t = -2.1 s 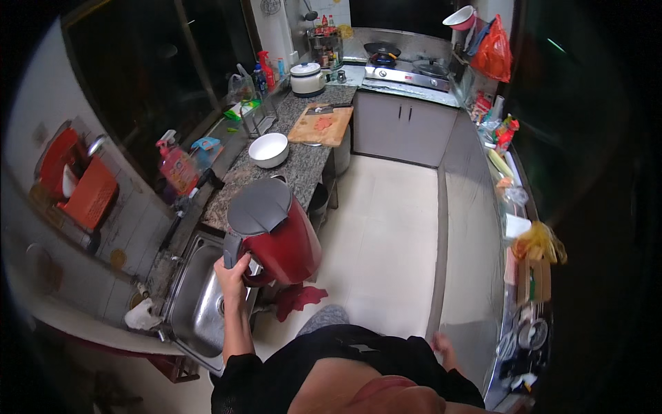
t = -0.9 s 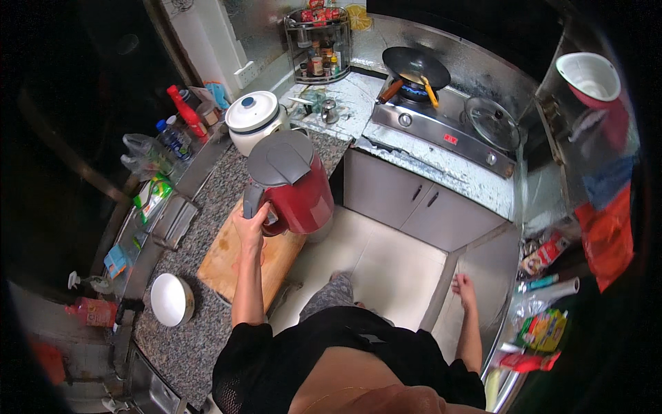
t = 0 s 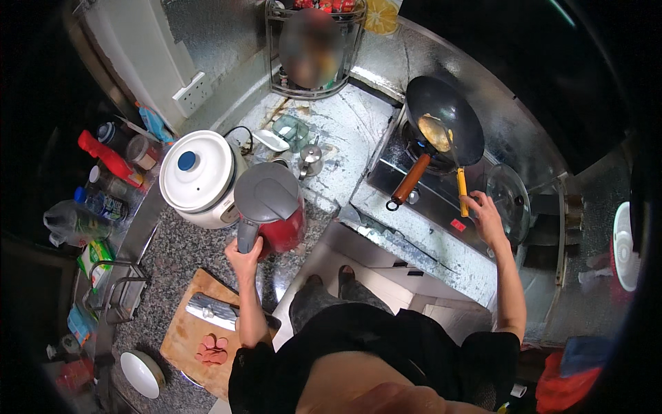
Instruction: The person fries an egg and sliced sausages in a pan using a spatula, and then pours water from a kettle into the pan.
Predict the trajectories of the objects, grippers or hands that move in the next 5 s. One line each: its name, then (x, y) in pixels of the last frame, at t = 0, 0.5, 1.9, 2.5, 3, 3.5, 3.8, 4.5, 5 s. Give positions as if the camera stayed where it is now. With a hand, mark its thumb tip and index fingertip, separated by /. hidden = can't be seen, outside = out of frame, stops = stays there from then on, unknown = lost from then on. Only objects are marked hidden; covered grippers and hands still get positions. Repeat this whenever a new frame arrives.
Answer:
metal spatula with yellow handle: (457, 171) (473, 150) (478, 153) (475, 143) (490, 144) (496, 122) (477, 152) (482, 156) (490, 143)
fried egg: (433, 132) (433, 132) (439, 118) (465, 112) (449, 118) (463, 117) (455, 117) (447, 121) (448, 121)
left hand: (258, 238)/(253, 246) (257, 238)/(253, 240) (405, 194)/(403, 170) (408, 194)/(405, 171) (407, 195)/(403, 171) (406, 194)/(404, 171) (409, 195)/(403, 171) (418, 197)/(406, 183) (418, 198)/(406, 185)
right hand: (477, 222)/(464, 199) (470, 200)/(473, 195) (503, 164)/(493, 162) (462, 155)/(469, 157) (486, 171)/(488, 172) (504, 143)/(504, 142) (484, 194)/(484, 177) (499, 183)/(502, 183) (511, 171)/(516, 168)

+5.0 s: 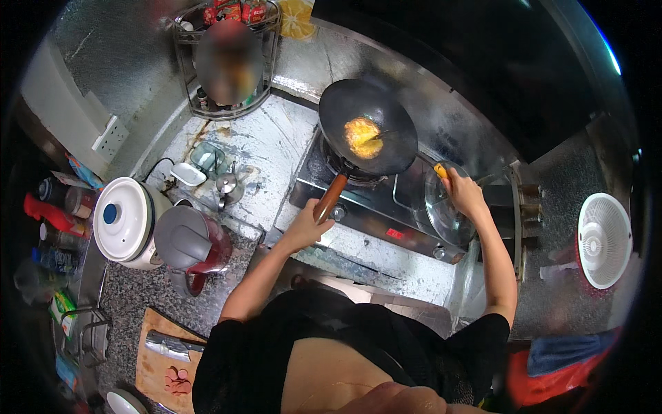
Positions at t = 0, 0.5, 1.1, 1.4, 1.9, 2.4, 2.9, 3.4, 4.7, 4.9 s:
metal spatula with yellow handle: (416, 154) (417, 156) (425, 163) (405, 154) (414, 139) (393, 147) (398, 152) (418, 145) (403, 138) (403, 145)
right hand: (444, 181)/(451, 176) (439, 181)/(446, 178) (450, 188)/(457, 183) (431, 178)/(439, 172) (440, 169)/(446, 165) (409, 172)/(417, 171) (420, 175)/(425, 173) (439, 169)/(444, 166) (421, 161)/(427, 156) (425, 167)/(430, 164)

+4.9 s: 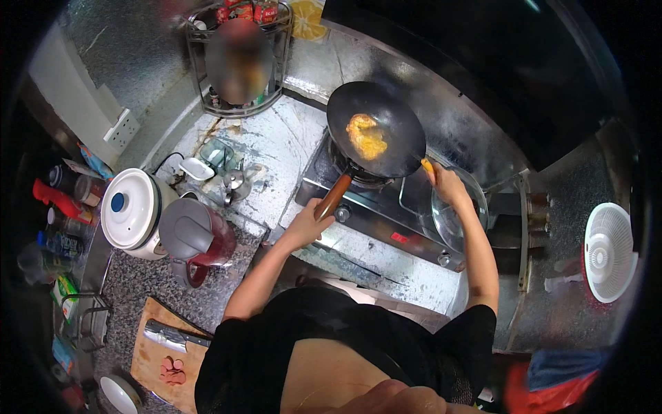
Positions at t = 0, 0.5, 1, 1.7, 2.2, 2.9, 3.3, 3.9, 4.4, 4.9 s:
metal spatula with yellow handle: (410, 148) (411, 153) (407, 156) (403, 155) (393, 145) (426, 157) (409, 168) (416, 175) (421, 158) (393, 136)
right hand: (430, 171)/(436, 167) (430, 172)/(437, 169) (431, 176)/(436, 173) (425, 187)/(426, 173) (412, 170)/(411, 164) (464, 123)/(461, 141) (450, 180)/(441, 179) (427, 229)/(427, 226) (446, 178)/(443, 182) (406, 171)/(405, 167)

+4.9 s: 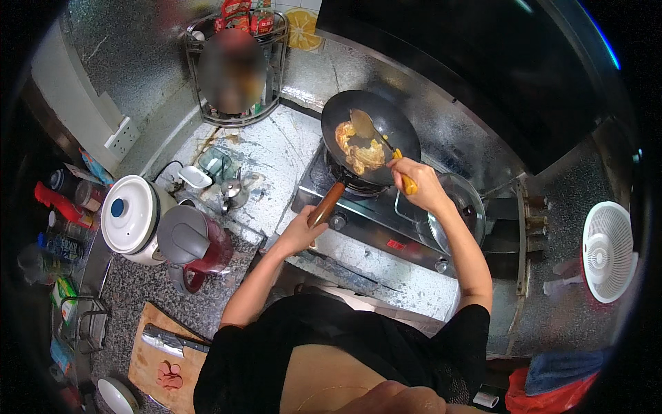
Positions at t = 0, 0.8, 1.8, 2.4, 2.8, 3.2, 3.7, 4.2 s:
metal spatula with yellow handle: (385, 144) (417, 146) (426, 176) (418, 175) (425, 172) (385, 162) (430, 168) (391, 155)
fried egg: (360, 149) (359, 150) (359, 150) (359, 150) (359, 150) (358, 142) (354, 146) (362, 120)
white bowl: (117, 395) (117, 395) (117, 395) (117, 395) (122, 389) (113, 387) (89, 343) (195, 243)
left hand: (327, 226)/(320, 214) (328, 227)/(319, 213) (316, 217)/(311, 211) (154, 359)/(156, 354) (132, 395)/(133, 389) (128, 396)/(130, 389) (116, 383)/(111, 367) (184, 315)/(182, 291)
right hand: (399, 178)/(398, 174) (434, 157)/(430, 160) (459, 171)/(451, 169) (447, 171)/(437, 165) (449, 170)/(438, 165) (400, 159)/(395, 159) (461, 141)/(453, 151) (418, 166)/(409, 167)

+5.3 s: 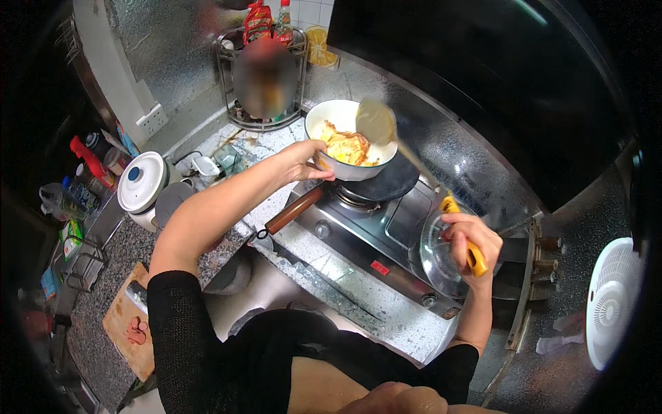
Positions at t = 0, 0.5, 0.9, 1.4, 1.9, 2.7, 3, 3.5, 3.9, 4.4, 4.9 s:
metal spatula with yellow handle: (424, 173) (431, 170) (386, 200) (368, 219) stops
fried egg: (346, 147) (208, 146) (100, 242) (114, 260) stops
white bowl: (351, 140) (189, 146) (90, 243) (108, 258) (113, 253) stops
cleaver with black handle: (138, 296) (138, 296) (138, 296) (138, 296) (133, 301) (143, 313) (135, 321) (134, 327) (131, 327) (134, 326) (124, 314)
pile of sausage slices: (137, 331) (137, 331) (137, 331) (137, 331) (137, 331) (137, 331) (135, 330) (139, 334) (138, 334) (137, 325) (130, 306)
left hand: (326, 150)/(321, 150) (165, 186)/(176, 182) (95, 272)/(100, 269) (115, 278)/(119, 277) (125, 276)/(125, 278) (134, 332)/(123, 330) (142, 325)/(127, 327) (141, 326)/(130, 329) (138, 326)/(128, 329) (135, 319)/(126, 320) (127, 298)/(120, 298)
right hand: (461, 227)/(454, 231) (472, 188)/(464, 182) (389, 215)/(383, 206) (345, 247)/(336, 231) (180, 319)/(178, 304) (193, 328)/(194, 322) (181, 332)/(181, 326) (180, 338)/(179, 333) (178, 339)/(177, 333) (177, 342)/(176, 337) (168, 332)/(167, 327)

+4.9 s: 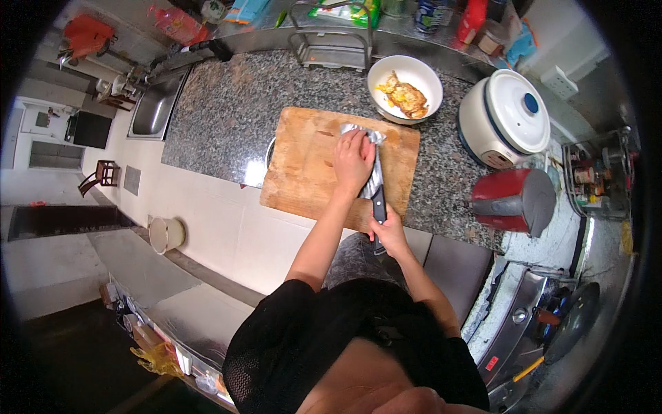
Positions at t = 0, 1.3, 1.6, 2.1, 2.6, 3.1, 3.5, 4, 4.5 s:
metal spatula with yellow handle: (537, 362) (537, 362) (537, 362) (537, 362) (537, 362) (537, 362) (540, 359) (547, 382) (559, 363)
cleaver with black handle: (371, 174) (579, 359) (547, 300) (372, 183) (356, 152) (370, 164) stops
pile of sausage slices: (361, 150) (565, 322) stops
pair of sausage slices: (327, 148) (327, 148) (327, 148) (322, 133) (323, 154) (346, 143) (563, 298) hidden hidden
left hand: (372, 144)/(364, 133) (597, 307)/(596, 306) (499, 196)/(500, 193) (328, 127)/(320, 124) (329, 161)/(328, 153) (355, 154)/(355, 148) (551, 286)/(556, 285) (583, 295)/(587, 292) (505, 199)/(504, 179)
right hand: (368, 218)/(373, 213) (552, 362)/(554, 361) (501, 333)/(507, 328) (382, 227)/(385, 225) (365, 193)/(375, 185) (475, 327)/(485, 321) (518, 362)/(523, 374) (520, 404)/(529, 403) (540, 382)/(547, 379)

